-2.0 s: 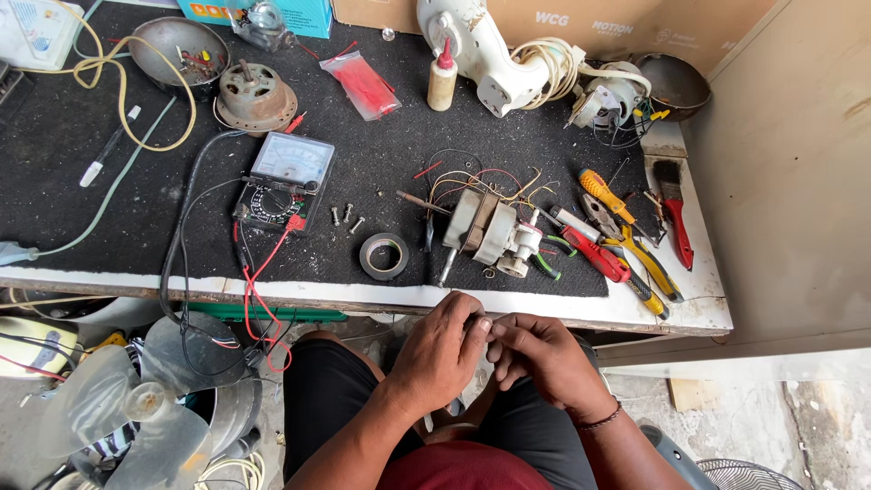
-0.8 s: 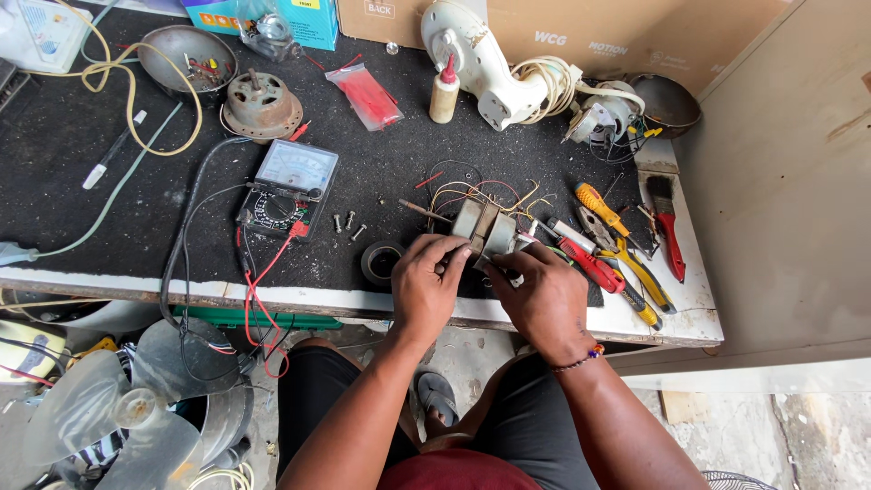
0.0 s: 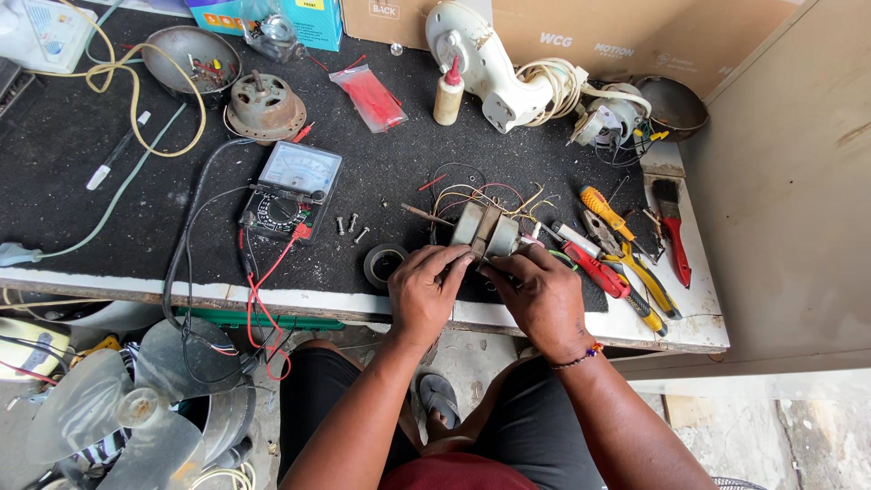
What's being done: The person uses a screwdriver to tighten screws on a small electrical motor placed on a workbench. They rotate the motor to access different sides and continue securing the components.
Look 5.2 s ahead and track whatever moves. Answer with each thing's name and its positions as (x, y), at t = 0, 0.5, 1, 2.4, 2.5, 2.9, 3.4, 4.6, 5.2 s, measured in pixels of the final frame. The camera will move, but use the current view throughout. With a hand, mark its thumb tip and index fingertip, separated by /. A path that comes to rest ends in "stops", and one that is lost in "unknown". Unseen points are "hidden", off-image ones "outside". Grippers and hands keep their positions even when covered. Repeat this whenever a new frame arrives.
left hand: (470, 253)/(470, 249) (472, 255)/(472, 253) (469, 256)/(471, 253) (459, 248)/(465, 232) (459, 254)/(470, 239) (460, 254)/(472, 245) (479, 273)/(473, 239) (485, 275)/(483, 236) (490, 275)/(476, 234)
right hand: (488, 269)/(492, 261) (497, 270)/(493, 262) (497, 271)/(493, 262) (490, 261)/(491, 243) (489, 261)/(489, 243) (489, 261)/(489, 245) (489, 263)/(488, 244) (489, 265)/(490, 246) (576, 268)/(586, 249)

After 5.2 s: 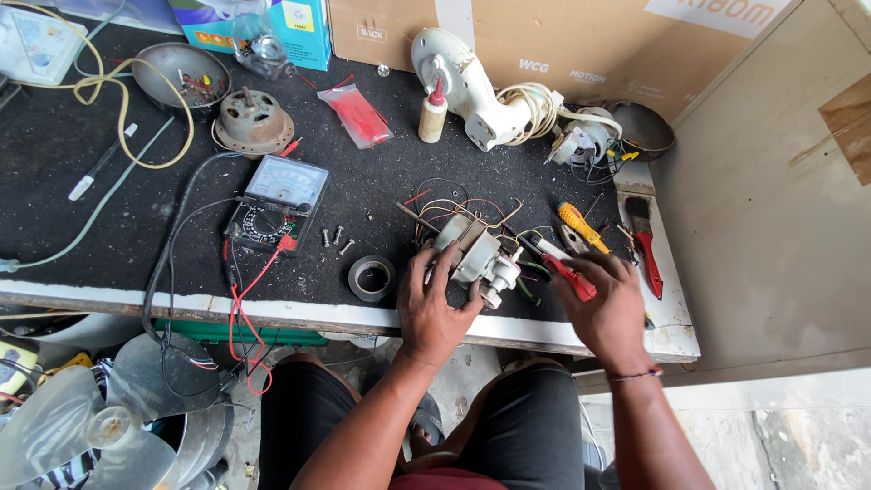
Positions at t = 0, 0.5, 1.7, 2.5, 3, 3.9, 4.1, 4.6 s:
red-handled screwdriver: (558, 267) (566, 269) (513, 334) (517, 334) (531, 328) stops
left hand: (472, 285)/(457, 245) (472, 283)/(458, 251) (467, 287)/(464, 268) (467, 290)/(465, 271) (469, 286)/(466, 272) (467, 287)/(466, 269) (469, 287)/(461, 261) (470, 288)/(460, 260)
right hand: (554, 279)/(563, 261) (575, 290)/(584, 269) (533, 355)/(536, 349) (525, 355)/(532, 338) (550, 348)/(562, 333) (577, 344)/(559, 371) (565, 351)/(568, 351) (563, 352)/(569, 353)

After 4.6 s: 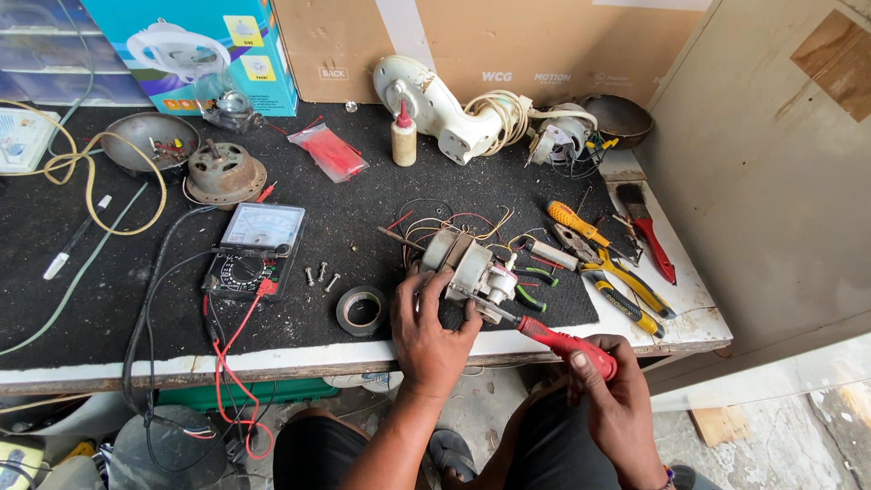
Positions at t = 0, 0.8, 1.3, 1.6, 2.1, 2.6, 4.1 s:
right hand: (579, 356)/(586, 356) (591, 346)/(585, 360) (594, 346)/(574, 360) (599, 352)/(571, 357) (593, 352)/(574, 353) (582, 350)/(579, 351) (572, 360)/(588, 342)

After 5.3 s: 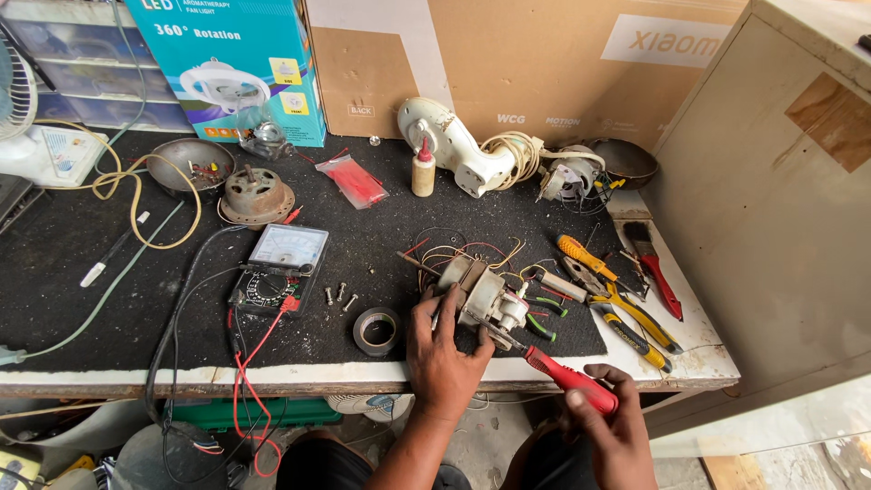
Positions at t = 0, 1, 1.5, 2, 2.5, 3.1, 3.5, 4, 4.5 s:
small grey electric fan motor: (480, 293) (479, 291) (480, 291) (480, 291) (480, 295) (484, 293) (483, 298) (501, 249) (464, 248)
red-handled screwdriver: (543, 362) (540, 354) (537, 355) (552, 361) (599, 279) (592, 289) stops
left hand: (480, 329)/(455, 288) (478, 328)/(455, 288) (478, 329)/(456, 287) (480, 326)/(456, 287) (486, 325)/(454, 283) (504, 302)/(475, 263) (505, 303)/(470, 278) (494, 277)/(474, 210) (470, 287)/(419, 235)
right hand: (574, 397)/(592, 374) (561, 397)/(571, 354) (564, 377)/(557, 370) (584, 383)/(561, 373) (581, 310)/(583, 305) (564, 308)/(566, 308) (563, 307)/(566, 308) (566, 309)/(567, 303) (562, 309)/(565, 315)

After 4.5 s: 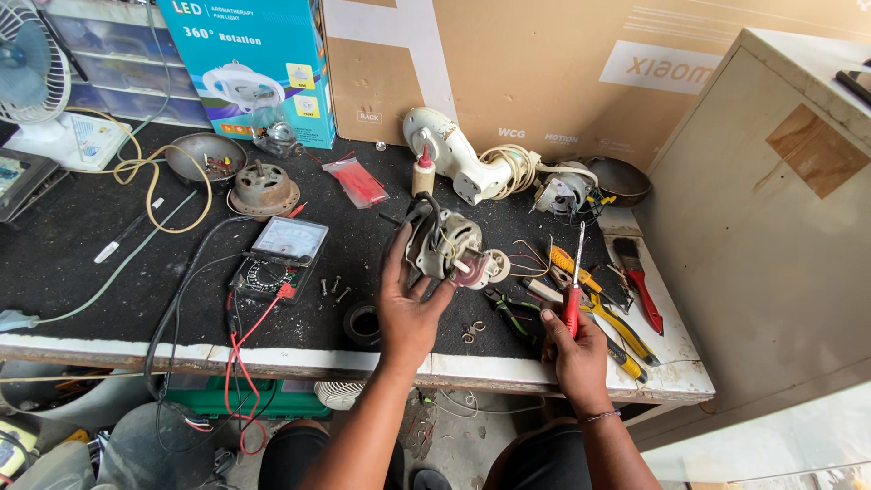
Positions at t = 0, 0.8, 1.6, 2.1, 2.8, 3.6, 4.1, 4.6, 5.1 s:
small grey electric fan motor: (450, 246) (428, 270) (431, 275) (429, 275) (434, 280) (455, 296) stops
red-handled screwdriver: (573, 295) (527, 302) (490, 307) (492, 309) (623, 235) (518, 290) (523, 301) stops
left hand: (455, 284)/(409, 231) (446, 296)/(386, 256) (449, 301)/(384, 261) (448, 300)/(388, 261) (451, 303)/(394, 258) (465, 329)/(432, 282) (457, 352)/(431, 300) (344, 288)/(350, 279) (346, 257)/(350, 263)
right hand: (544, 312)/(546, 319) (506, 323)/(514, 326) (482, 333)/(493, 335) (475, 340)/(482, 334) (619, 264)/(626, 262) (487, 305)/(504, 298) (487, 322)/(512, 306) (480, 319)/(508, 308) (491, 319)/(517, 308)

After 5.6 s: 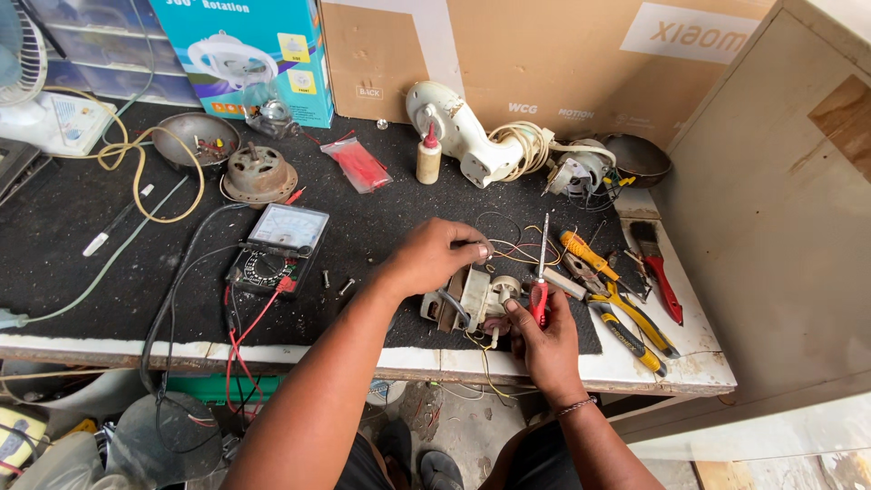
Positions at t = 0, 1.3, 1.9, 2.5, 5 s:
small grey electric fan motor: (470, 299) (491, 309) (486, 303) stops
red-handled screwdriver: (540, 284) (561, 286) (572, 289) (580, 285) hidden
left hand: (488, 248)/(490, 244) (503, 274)/(510, 267) (530, 304)/(536, 291) (551, 415)/(549, 414) unknown
right hand: (506, 304)/(522, 301) (523, 305)/(524, 298) (539, 300)/(535, 310) (545, 305)/(545, 297) unknown

